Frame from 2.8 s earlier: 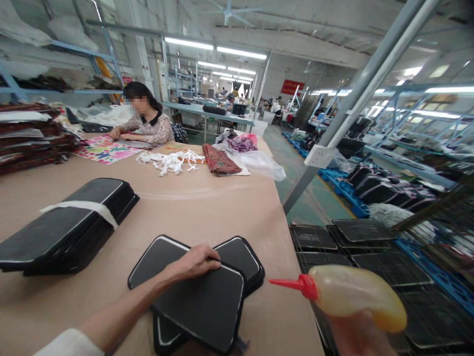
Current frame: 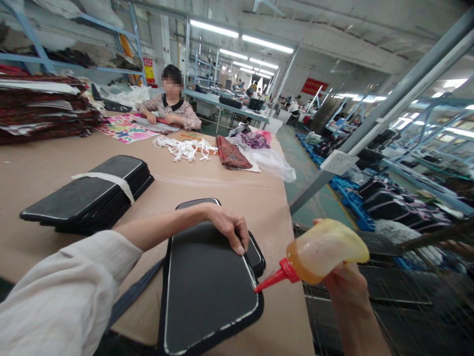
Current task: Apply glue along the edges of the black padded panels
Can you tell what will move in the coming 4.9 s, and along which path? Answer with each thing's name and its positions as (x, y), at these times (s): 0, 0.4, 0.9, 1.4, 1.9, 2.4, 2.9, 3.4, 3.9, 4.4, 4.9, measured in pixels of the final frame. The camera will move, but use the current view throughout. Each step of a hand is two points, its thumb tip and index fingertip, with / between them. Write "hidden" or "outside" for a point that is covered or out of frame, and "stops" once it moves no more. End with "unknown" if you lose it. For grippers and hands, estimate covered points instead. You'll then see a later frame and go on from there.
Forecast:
black padded panel with white outline: (207, 282) (205, 273) (205, 269) (204, 268) (202, 261) (200, 258) (199, 257) (197, 253) (194, 247) (193, 248) (195, 254)
glue squeeze bottle with red nozzle: (323, 251) (322, 254) (322, 261) (318, 263) (314, 263) (312, 263) (309, 266) (307, 267) (309, 269) (317, 272) (317, 265)
left hand: (243, 260)/(243, 261) (236, 247)/(234, 248) (232, 238)/(228, 240) (229, 235)/(222, 237) (227, 230)/(221, 233) (226, 228)/(219, 231) (224, 226)/(218, 230) (222, 224)/(216, 228) (220, 219)/(211, 223) (217, 215)/(210, 220) (217, 215)/(210, 222)
right hand: (333, 258)/(323, 226) (328, 261)/(329, 239) (327, 267)/(331, 249) (322, 270)/(328, 253) (316, 268)/(325, 252) (317, 268)/(320, 251) (312, 270)/(316, 252) (310, 271)/(313, 254) (309, 273)/(311, 260) (311, 276)/(330, 268) (311, 266)/(331, 261)

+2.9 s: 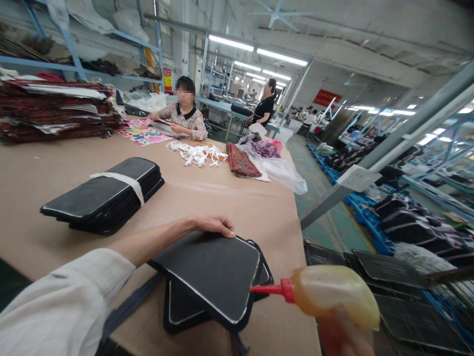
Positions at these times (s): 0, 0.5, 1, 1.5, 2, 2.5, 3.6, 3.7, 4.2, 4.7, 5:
black padded panel with white outline: (208, 269) (206, 264) (203, 257) (202, 257) (204, 264) (207, 271) stops
glue squeeze bottle with red nozzle: (330, 294) (329, 295) (330, 297) (340, 301) (341, 295) (324, 286) (329, 265) (331, 266) (326, 264) (323, 267) (323, 269)
left hand: (236, 238)/(229, 241) (234, 235)/(227, 238) (232, 230)/(222, 233) (228, 224)/(220, 229) (228, 225)/(220, 231) (230, 223)/(223, 230) (202, 248)/(213, 235) stops
right hand: (336, 301)/(339, 278) (333, 301)/(334, 280) (332, 303)/(332, 287) (334, 306)/(356, 299) (336, 296)/(358, 292) (327, 288)/(340, 279) (333, 265)/(346, 262) (334, 266)/(347, 263) (328, 266)/(337, 260) (327, 270)/(336, 263) (327, 270)/(337, 264)

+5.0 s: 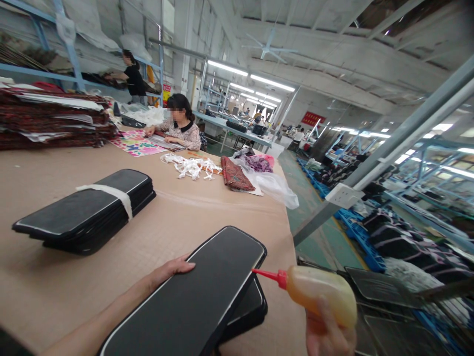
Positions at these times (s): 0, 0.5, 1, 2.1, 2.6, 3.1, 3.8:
black padded panel with white outline: (196, 296) (198, 298) (202, 297) (214, 293) (219, 285) (221, 280) (219, 274)
glue squeeze bottle with red nozzle: (318, 293) (319, 299) (320, 305) (322, 314) (324, 316) (324, 321) (324, 324)
left hand: (194, 266)/(206, 256) (198, 263)/(210, 254) (203, 261)/(213, 253) (212, 257)/(218, 257) (215, 253)/(220, 256) (216, 249)/(221, 254) (214, 246)/(218, 250)
right hand: (322, 294)/(332, 287) (321, 300)/(333, 289) (323, 309)/(330, 304) (316, 323)/(326, 316) (315, 329)/(326, 314) (328, 329)/(347, 315) (325, 332)/(337, 311)

